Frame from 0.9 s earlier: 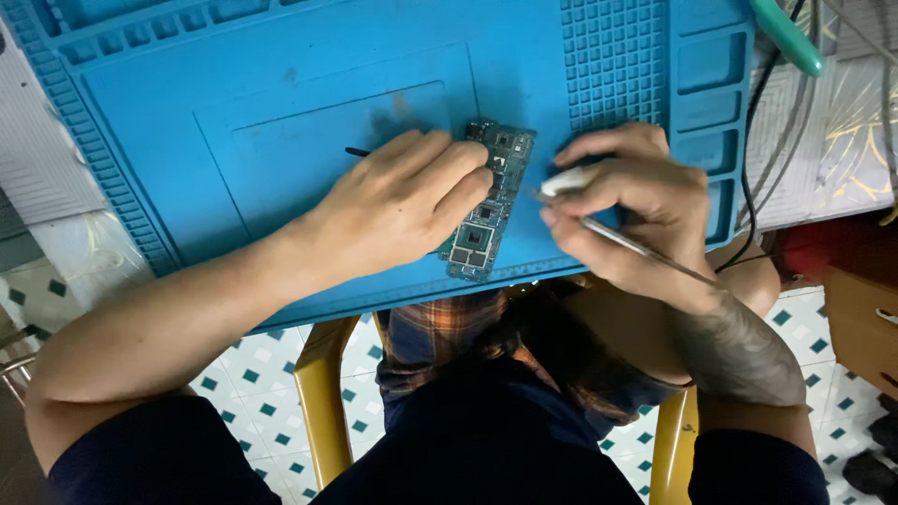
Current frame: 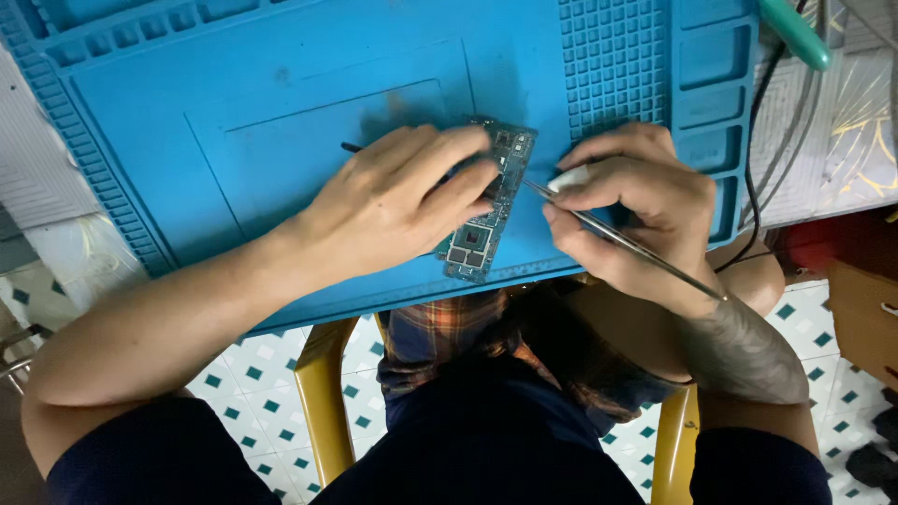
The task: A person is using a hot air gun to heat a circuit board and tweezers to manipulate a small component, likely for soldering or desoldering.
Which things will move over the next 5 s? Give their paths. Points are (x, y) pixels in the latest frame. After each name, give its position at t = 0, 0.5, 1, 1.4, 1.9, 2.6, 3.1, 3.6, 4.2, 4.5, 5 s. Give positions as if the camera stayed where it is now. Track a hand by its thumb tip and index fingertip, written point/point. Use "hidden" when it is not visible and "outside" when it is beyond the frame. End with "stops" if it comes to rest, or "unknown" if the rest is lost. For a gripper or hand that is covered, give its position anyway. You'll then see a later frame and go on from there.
silver metal tweezers: (627, 241) (639, 242) (643, 235) (653, 231) (662, 249) (629, 245) (629, 244) (629, 244) (628, 247) (646, 242) (663, 223)
thin black hand tool: (352, 149) (378, 134) (351, 158) (313, 146) (338, 143) (371, 139) (371, 138) (370, 137) stops
left hand: (490, 191)/(481, 173) (492, 246)/(484, 194) (508, 261)/(503, 184) (488, 184)/(445, 151) (472, 168)/(489, 141) (481, 165)/(497, 174) (480, 164)/(497, 174) (482, 162)/(496, 176) (479, 163)/(496, 176) (482, 161)/(496, 174) (471, 162)/(494, 175)
right hand: (543, 203)/(564, 208) (555, 212)/(573, 202) (563, 196)/(577, 185) (578, 190)/(573, 168) (567, 213)/(576, 206) (552, 209)/(567, 220) (553, 207)/(567, 217) (553, 217)/(564, 224) (549, 213)/(567, 224) (556, 205)/(572, 192) (571, 188)/(578, 174)

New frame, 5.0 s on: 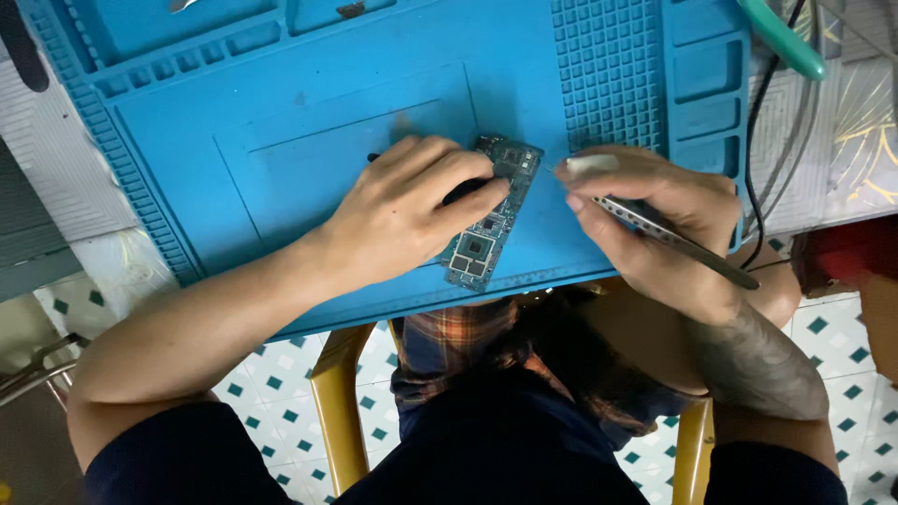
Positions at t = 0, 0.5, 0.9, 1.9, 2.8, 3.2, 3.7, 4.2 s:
silver metal tweezers: (657, 231) (721, 189) (687, 177) (680, 216) (688, 204) (688, 195) (668, 173) (666, 189)
right hand: (567, 200)/(574, 186) (612, 177)/(632, 175) (595, 191)/(617, 169) (583, 208)/(606, 191) (569, 204)/(601, 185) (558, 208)/(593, 181) (549, 188)/(574, 172) (545, 191)/(558, 196)

